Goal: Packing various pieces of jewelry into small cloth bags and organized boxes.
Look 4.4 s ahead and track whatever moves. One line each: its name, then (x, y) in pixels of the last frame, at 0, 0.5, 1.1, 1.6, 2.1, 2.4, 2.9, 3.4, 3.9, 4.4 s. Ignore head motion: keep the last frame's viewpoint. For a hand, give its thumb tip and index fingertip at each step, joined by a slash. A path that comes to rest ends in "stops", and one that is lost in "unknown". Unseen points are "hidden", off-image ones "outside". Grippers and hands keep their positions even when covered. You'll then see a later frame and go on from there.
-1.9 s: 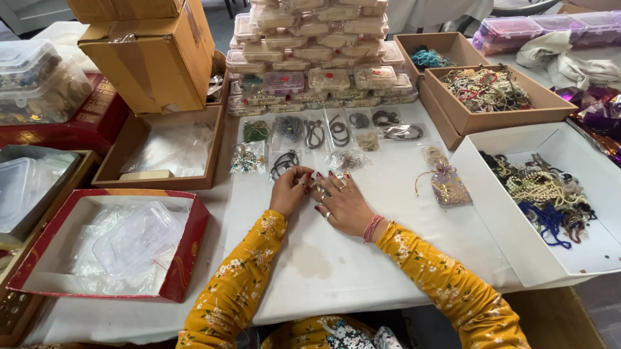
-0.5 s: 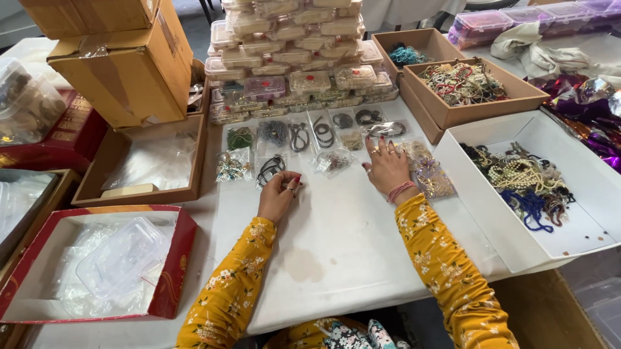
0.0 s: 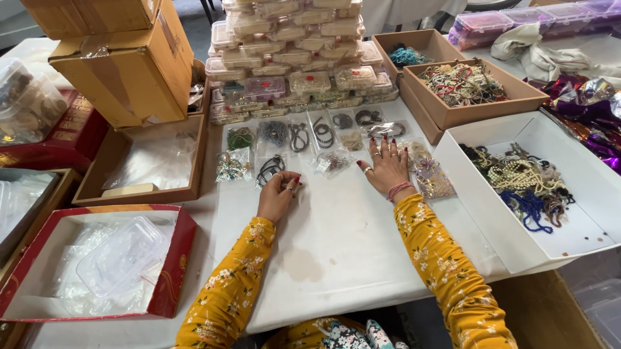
large gold-patterned organza pouch: hidden hidden hidden hidden outside outside outside (139, 247) (329, 213) (311, 215)
left hand: (294, 182)/(297, 177) (292, 182)/(297, 176) (104, 214)/(66, 180) (64, 262)/(48, 241) outside outside outside outside (297, 180)/(294, 172) (288, 185)/(288, 178)
right hand: (360, 164)/(374, 138) (342, 165)/(358, 127) (307, 215)/(298, 183) (312, 213)/(305, 187) (313, 214)/(307, 190) (314, 214)/(308, 190) (320, 215)/(316, 190) (316, 217)/(314, 191) (337, 187)/(326, 168) (318, 227)/(307, 190)

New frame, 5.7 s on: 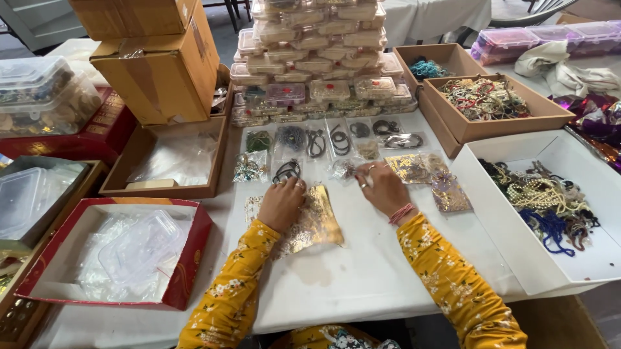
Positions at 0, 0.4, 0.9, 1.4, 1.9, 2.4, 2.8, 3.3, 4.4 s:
large gold-patterned organza pouch: (299, 219) (295, 221) (296, 224) (300, 227) (300, 227) (300, 227) (300, 227) (300, 227) (285, 227)
clear packet of silvery beaded jewelry: (345, 170) (347, 171) (345, 184) (336, 189) (340, 188) (338, 189) (339, 192) (342, 190) (351, 182)
left hand: (300, 197)/(300, 187) (326, 211)/(318, 201) (325, 206)/(322, 191) (332, 204)/(321, 174) (322, 193)/(326, 191) (311, 184)/(324, 199) (323, 192)/(326, 197) (327, 196)/(322, 203) (349, 227)/(319, 228)
right hand: (357, 179)/(357, 174) (351, 187)/(348, 163) (345, 193)/(354, 174) (343, 196)/(343, 181) (347, 195)/(342, 175) (348, 192)/(341, 179) (347, 191)/(340, 182) (342, 203)/(336, 182) (358, 181)/(357, 172)

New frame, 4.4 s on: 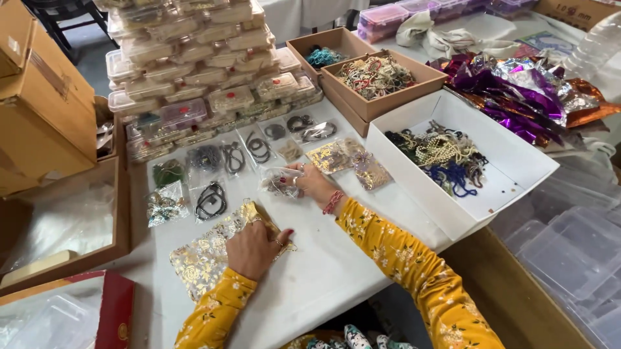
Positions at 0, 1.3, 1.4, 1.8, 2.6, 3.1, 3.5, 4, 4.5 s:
large gold-patterned organza pouch: (223, 252) (216, 240) (212, 234) (216, 211) (262, 228) (274, 211) (276, 214) (275, 210) (275, 207)
clear packet of silvery beaded jewelry: (281, 183) (278, 209) (275, 210) (275, 206) hidden hidden hidden hidden hidden
left hand: (288, 231)/(259, 241) (263, 223)/(258, 214) (257, 220)/(251, 211) (256, 220)/(252, 211) (294, 239)/(291, 224) (228, 201)/(239, 204) (234, 202)/(245, 204) (228, 198)/(245, 196) (240, 207)/(248, 205)
right hand: (286, 181)/(283, 172) (272, 214)/(261, 206) (270, 212)/(257, 202) (273, 207)/(258, 198) (282, 214)/(270, 219) (282, 210)/(269, 214) (306, 208)/(290, 211) (282, 198)/(265, 201) (284, 189)/(265, 191)

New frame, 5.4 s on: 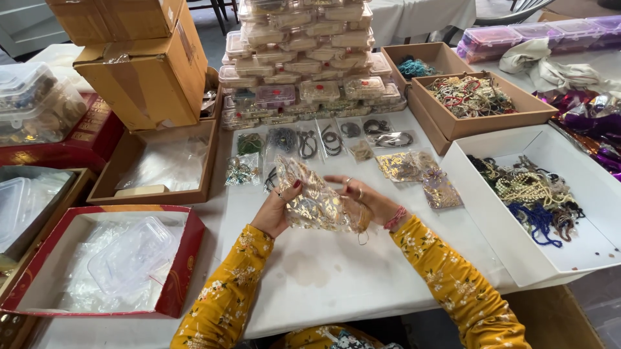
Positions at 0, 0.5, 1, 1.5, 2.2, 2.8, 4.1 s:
large gold-patterned organza pouch: (318, 200) (326, 175) (333, 183) (327, 184) (335, 203) (330, 200) (327, 200)
left hand: (298, 185)/(307, 179) (293, 183)/(299, 180) (299, 186)/(304, 181) (293, 182)/(296, 181) (335, 220)/(332, 192) (319, 212)/(321, 196) (316, 206)/(318, 197)
right hand: (349, 188)/(327, 179) (361, 167)/(356, 161) (363, 172)/(359, 165) (360, 171)/(356, 169) (363, 195)/(366, 182) (351, 201)/(342, 191) (336, 205)/(335, 195)

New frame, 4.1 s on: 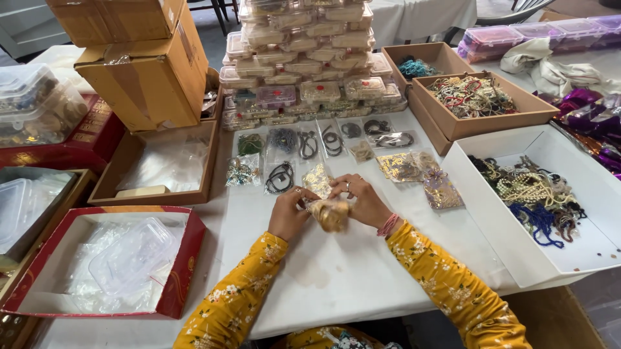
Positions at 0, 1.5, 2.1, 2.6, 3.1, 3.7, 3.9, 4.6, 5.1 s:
large gold-patterned organza pouch: (325, 202) (329, 193) (408, 197) (414, 196) (412, 194) (402, 192) stops
small clear packet of gold chain: (361, 152) (361, 152) (361, 152) (361, 152) (361, 152) (361, 152) (361, 152) (330, 190) (330, 184)
left hand: (315, 206)/(317, 198) (317, 201)/(320, 194) (321, 198)/(329, 210) (322, 201)/(330, 212) (323, 201)/(330, 211) (324, 200)/(332, 210) (323, 201)/(330, 210) (312, 224)/(319, 216) outside
right hand: (335, 205)/(334, 196) (337, 199)/(331, 184) (403, 185)/(410, 178) (425, 184)/(428, 181) (399, 170)/(411, 172) (370, 170)/(382, 153) (354, 174)/(358, 146) (333, 213)/(327, 186) (334, 208)/(330, 177)

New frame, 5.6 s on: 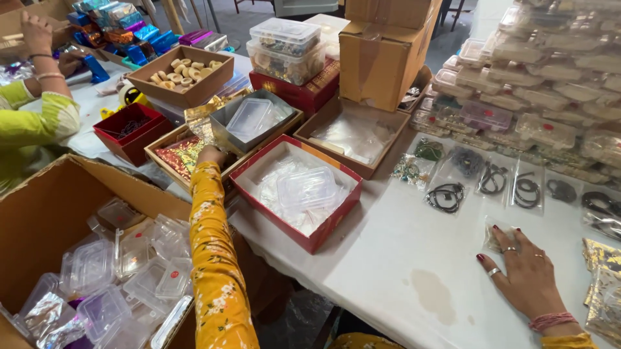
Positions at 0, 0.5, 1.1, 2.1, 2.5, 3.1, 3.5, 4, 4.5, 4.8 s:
bunch of cream, red and gold pouches: (206, 131) (213, 139) (210, 144) (235, 106) (297, 166) (305, 180) (299, 185) stops
gray box holding clear plastic lids: (252, 119) (252, 119) (252, 119) (252, 119) (252, 119) (252, 119) (249, 129) (207, 99) (208, 132) (202, 133)
left hand: (227, 155)/(222, 155) (200, 130)/(205, 132) (213, 144)/(213, 143) (223, 134)/(224, 106) (326, 191)/(312, 168) (305, 176)/(291, 181) (230, 132)/(212, 140) (177, 122)/(173, 126) (187, 127)/(167, 129) (286, 147)/(272, 125)

